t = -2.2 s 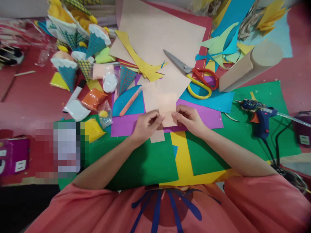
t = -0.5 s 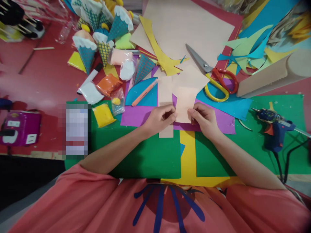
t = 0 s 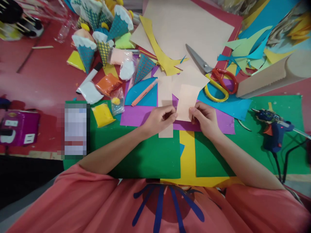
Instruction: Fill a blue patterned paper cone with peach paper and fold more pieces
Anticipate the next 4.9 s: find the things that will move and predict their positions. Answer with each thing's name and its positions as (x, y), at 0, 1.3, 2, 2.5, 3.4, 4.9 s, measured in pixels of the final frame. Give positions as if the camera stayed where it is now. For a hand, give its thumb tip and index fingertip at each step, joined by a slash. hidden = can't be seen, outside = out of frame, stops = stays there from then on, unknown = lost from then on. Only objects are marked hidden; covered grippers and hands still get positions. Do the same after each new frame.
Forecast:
small peach paper square: (187, 103) (185, 104) (185, 105) (186, 104) (182, 110) (185, 111)
left hand: (178, 113)/(170, 119) (180, 110)/(169, 118) (178, 111)/(169, 119) (178, 113)/(176, 107) (186, 125)/(180, 116) (181, 114)/(176, 114)
right hand: (189, 106)/(193, 116) (190, 107)/(193, 117) (189, 108)/(193, 116) (189, 108)/(191, 115) (185, 119)/(186, 117) (183, 116)/(182, 110)

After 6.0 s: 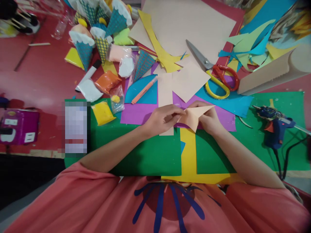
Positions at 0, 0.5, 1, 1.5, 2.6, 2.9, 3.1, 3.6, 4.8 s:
small peach paper square: (193, 116) (192, 115) (191, 116) (188, 114) (188, 111) (190, 112) (191, 112) (190, 111) (180, 130)
left hand: (180, 115)/(185, 115) (179, 114)/(185, 112) (178, 117)/(185, 111) (183, 126)/(191, 109) (179, 112)/(182, 109) (179, 113)/(185, 109) (181, 114)/(186, 108) (182, 110)/(183, 107) (182, 119)/(184, 109)
right hand: (187, 111)/(185, 112) (188, 114)/(185, 110) (186, 116)/(185, 110) (187, 109)/(186, 108) (188, 111)/(188, 104) (190, 109)/(189, 105) (190, 108)/(191, 104) (185, 109)/(188, 101) (179, 116)/(183, 119)

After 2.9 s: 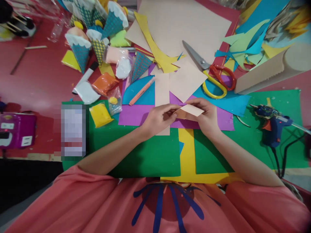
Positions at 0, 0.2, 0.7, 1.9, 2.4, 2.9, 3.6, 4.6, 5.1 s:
small peach paper square: (188, 112) (189, 112) (187, 111) (178, 130) (179, 132) (182, 124) (182, 121) (178, 116) (176, 119)
left hand: (177, 114)/(182, 109) (178, 114)/(183, 108) (179, 111)/(181, 107) (180, 119)/(181, 110) (180, 122)/(181, 110) (183, 118)/(177, 123) (179, 116)/(173, 120) (179, 108)/(167, 114) (179, 112)/(167, 118)
right hand: (188, 109)/(186, 105) (187, 108)/(188, 104) (183, 109)/(185, 101) (177, 116)/(181, 119) (179, 118)/(182, 120) (187, 107)/(188, 110) (183, 116)/(181, 119) (185, 108)/(180, 113) (179, 117)/(179, 122)

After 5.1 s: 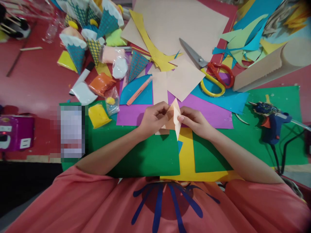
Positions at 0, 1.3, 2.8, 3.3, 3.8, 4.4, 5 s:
small peach paper square: (174, 118) (180, 114) (178, 121) (175, 126) (180, 120) (181, 115) (180, 114)
left hand: (176, 111)/(165, 117) (177, 112)/(176, 110) (178, 115)/(174, 119) (176, 115)/(173, 120) (179, 116)/(177, 116) (177, 111)/(178, 108) (175, 109)/(174, 109)
right hand: (176, 116)/(177, 121) (182, 112)/(181, 109) (179, 114)/(179, 118) (180, 115)/(181, 120) (185, 110)/(185, 114) (184, 108)/(184, 112) (183, 109)/(182, 111)

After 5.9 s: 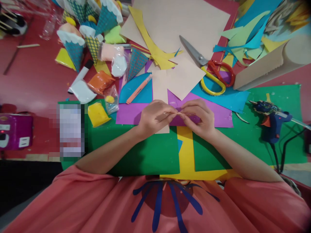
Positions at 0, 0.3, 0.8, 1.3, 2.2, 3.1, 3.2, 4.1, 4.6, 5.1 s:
small peach paper square: (178, 113) (179, 112) (179, 110) (178, 112) (181, 111) (182, 109) (182, 107) (183, 106) (180, 108) (180, 109)
left hand: (176, 114)/(177, 114) (176, 112)/(175, 111) (173, 108)/(173, 110) (176, 109)/(174, 110) (170, 106)/(170, 109) (175, 110)/(177, 110) (173, 110)/(175, 109) (175, 111)/(177, 112) (177, 114)/(177, 114) (177, 115)/(177, 117)
right hand: (180, 115)/(180, 114) (183, 112)/(183, 112) (185, 109)/(184, 110) (181, 112)/(180, 112) (187, 104)/(187, 108) (185, 112)/(185, 100) (193, 107)/(191, 93) (183, 111)/(183, 101) (180, 111)/(179, 109) (180, 113)/(179, 108)

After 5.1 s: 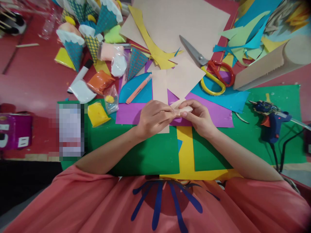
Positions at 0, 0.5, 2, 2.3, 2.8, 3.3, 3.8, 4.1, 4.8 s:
small peach paper square: (180, 109) (180, 110) (182, 113) (181, 114) (182, 116) (181, 112) (180, 110) (178, 112) (181, 109)
left hand: (177, 115)/(177, 117) (178, 117)/(176, 117) (177, 121)/(176, 120) (176, 123)/(177, 122) (176, 122)/(177, 121) (180, 123)/(181, 109) (176, 114)/(179, 113) (175, 113)/(178, 112) (175, 112)/(176, 106)
right hand: (180, 113)/(179, 108) (178, 114)/(175, 107) (178, 119)/(177, 111) (179, 121)/(175, 107) (179, 118)/(178, 111) (178, 117)/(179, 110) (180, 114)/(178, 110) (183, 108)/(183, 110) (193, 102)/(183, 94)

